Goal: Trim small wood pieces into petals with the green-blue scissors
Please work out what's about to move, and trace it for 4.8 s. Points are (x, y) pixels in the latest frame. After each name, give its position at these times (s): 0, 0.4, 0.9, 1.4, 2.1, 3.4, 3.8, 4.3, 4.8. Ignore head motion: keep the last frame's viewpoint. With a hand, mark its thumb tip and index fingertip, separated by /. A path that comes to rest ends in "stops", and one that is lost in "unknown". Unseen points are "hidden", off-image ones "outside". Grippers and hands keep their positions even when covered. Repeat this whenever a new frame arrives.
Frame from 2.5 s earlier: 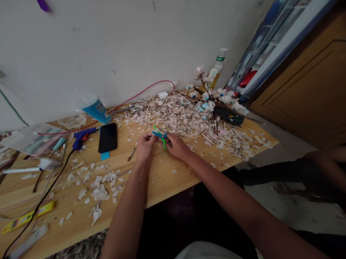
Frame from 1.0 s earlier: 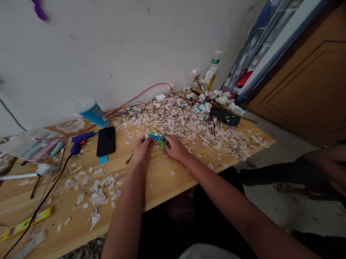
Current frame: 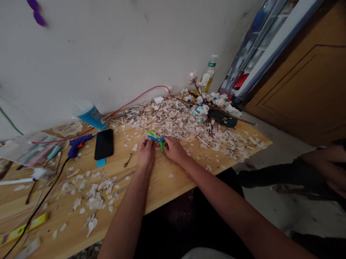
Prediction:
left hand: (153, 138)/(153, 139) (152, 138)/(152, 139) (154, 139)/(154, 140) (152, 138)/(152, 139) (150, 138)/(151, 139) (151, 139)/(148, 138) stops

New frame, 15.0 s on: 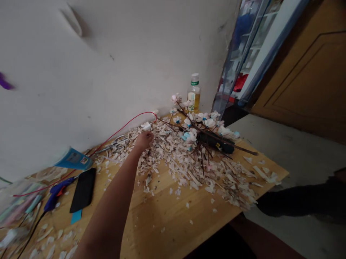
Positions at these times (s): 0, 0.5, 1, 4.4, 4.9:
left hand: (152, 137)/(154, 137) (128, 137)/(126, 138) (126, 181)/(130, 169) (137, 159)/(138, 155) (136, 163)/(133, 161)

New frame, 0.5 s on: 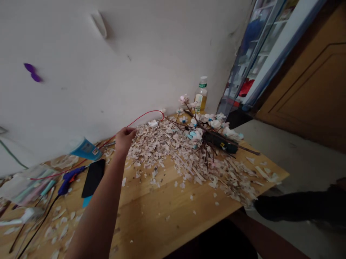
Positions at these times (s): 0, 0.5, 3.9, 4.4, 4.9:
small pale wood piece: hidden hidden hidden (140, 155) (139, 177)
left hand: (139, 131)/(137, 132) (135, 172)/(139, 162) (145, 153)/(146, 150) (145, 156)/(142, 154) (139, 180)/(142, 172)

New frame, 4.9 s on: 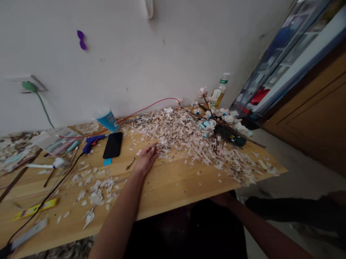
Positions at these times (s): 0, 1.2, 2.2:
small pale wood piece: (155, 147) (158, 153) (160, 154)
left hand: (156, 148)/(157, 144) (160, 151)/(161, 153) (165, 159)/(164, 154)
right hand: (205, 193)/(202, 186) (173, 165)/(174, 154) (173, 166)/(174, 156)

